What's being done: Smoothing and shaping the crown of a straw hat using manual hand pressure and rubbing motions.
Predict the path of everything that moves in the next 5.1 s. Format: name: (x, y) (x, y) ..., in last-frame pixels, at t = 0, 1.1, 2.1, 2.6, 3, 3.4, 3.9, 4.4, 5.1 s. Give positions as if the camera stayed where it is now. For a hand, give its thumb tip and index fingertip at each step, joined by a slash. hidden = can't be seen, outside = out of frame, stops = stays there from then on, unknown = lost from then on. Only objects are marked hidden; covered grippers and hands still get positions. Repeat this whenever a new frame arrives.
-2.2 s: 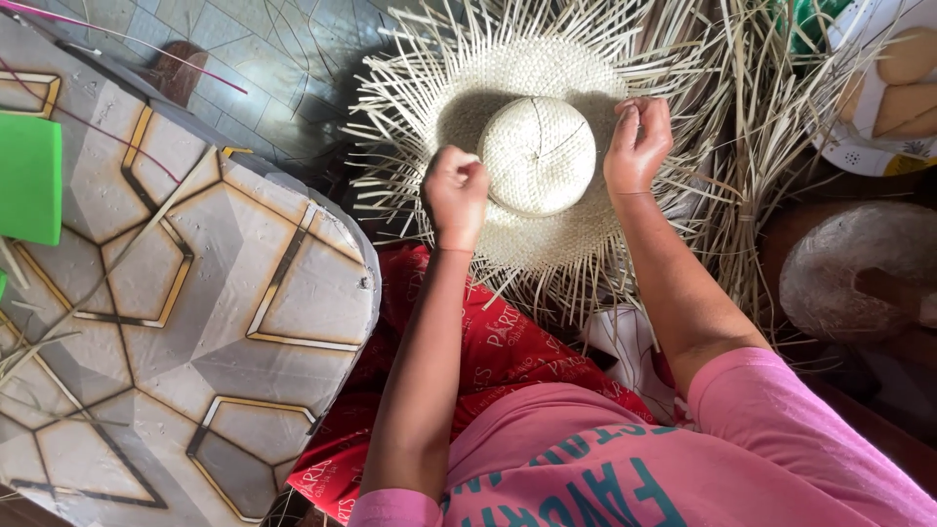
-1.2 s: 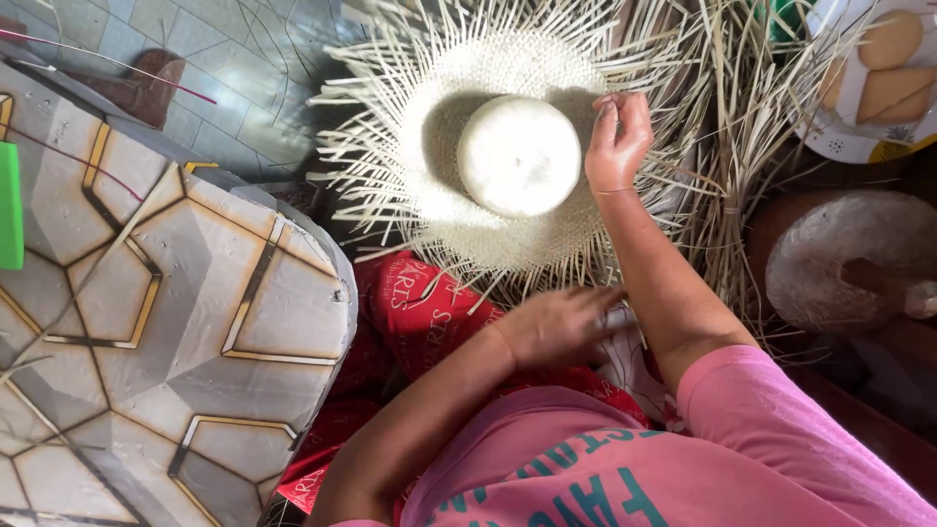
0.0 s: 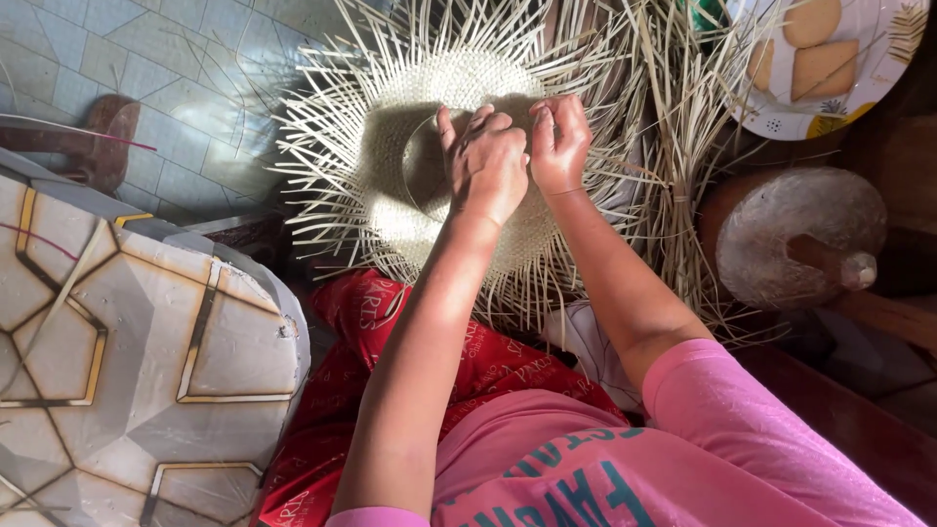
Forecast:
left hand: (524, 157)/(524, 157) (521, 167)/(519, 155) (521, 140)/(520, 146) (538, 252)/(540, 224) (530, 283)/(536, 246) (531, 283)/(534, 248) (526, 277)/(534, 239) (524, 277)/(534, 239) (520, 265)/(529, 238)
right hand: (549, 109)/(536, 115) (547, 113)/(536, 119) (547, 108)/(537, 115) (550, 112)/(539, 120) (536, 144)/(527, 150) (543, 192)/(533, 200) (552, 174)/(544, 185) (557, 149)/(546, 157) (550, 177)/(540, 186)

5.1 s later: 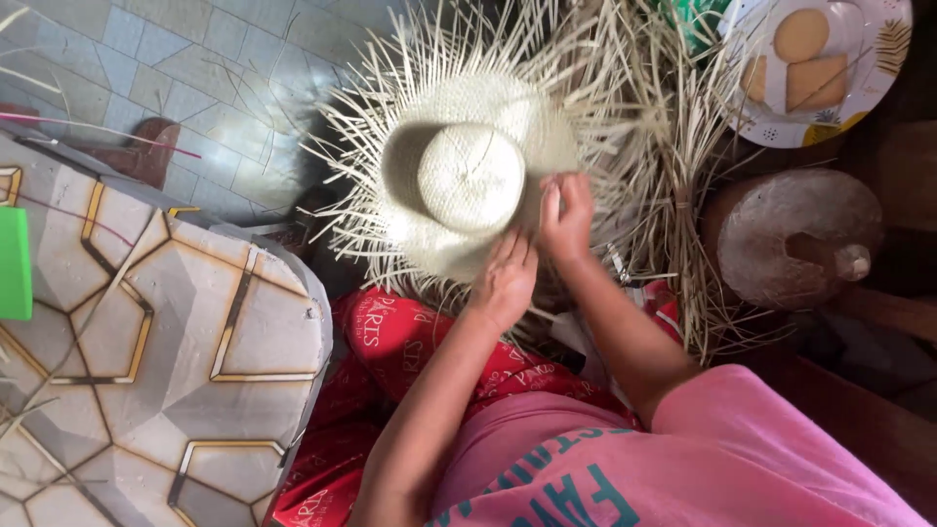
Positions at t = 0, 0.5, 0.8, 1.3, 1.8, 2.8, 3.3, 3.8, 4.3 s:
woven straw hat with frayed brim: (473, 176) (472, 180) (476, 185) (476, 184) (475, 183) (478, 179) (477, 182) (478, 183) (476, 198)
left hand: (529, 266)/(537, 240) (529, 299)/(533, 250) (526, 297)/(532, 257) (525, 297)/(533, 257) (524, 295)/(532, 257) (522, 290)/(532, 255) (532, 286)/(531, 248) (526, 295)/(535, 260) (505, 252)/(498, 206)
right hand: (555, 181)/(546, 190) (541, 101)/(534, 111) (540, 189)/(531, 195) (543, 193)/(535, 199) (547, 161)/(538, 168) (570, 107)/(561, 114) (559, 112)/(552, 122) (545, 150)/(536, 160) (565, 131)/(554, 142)

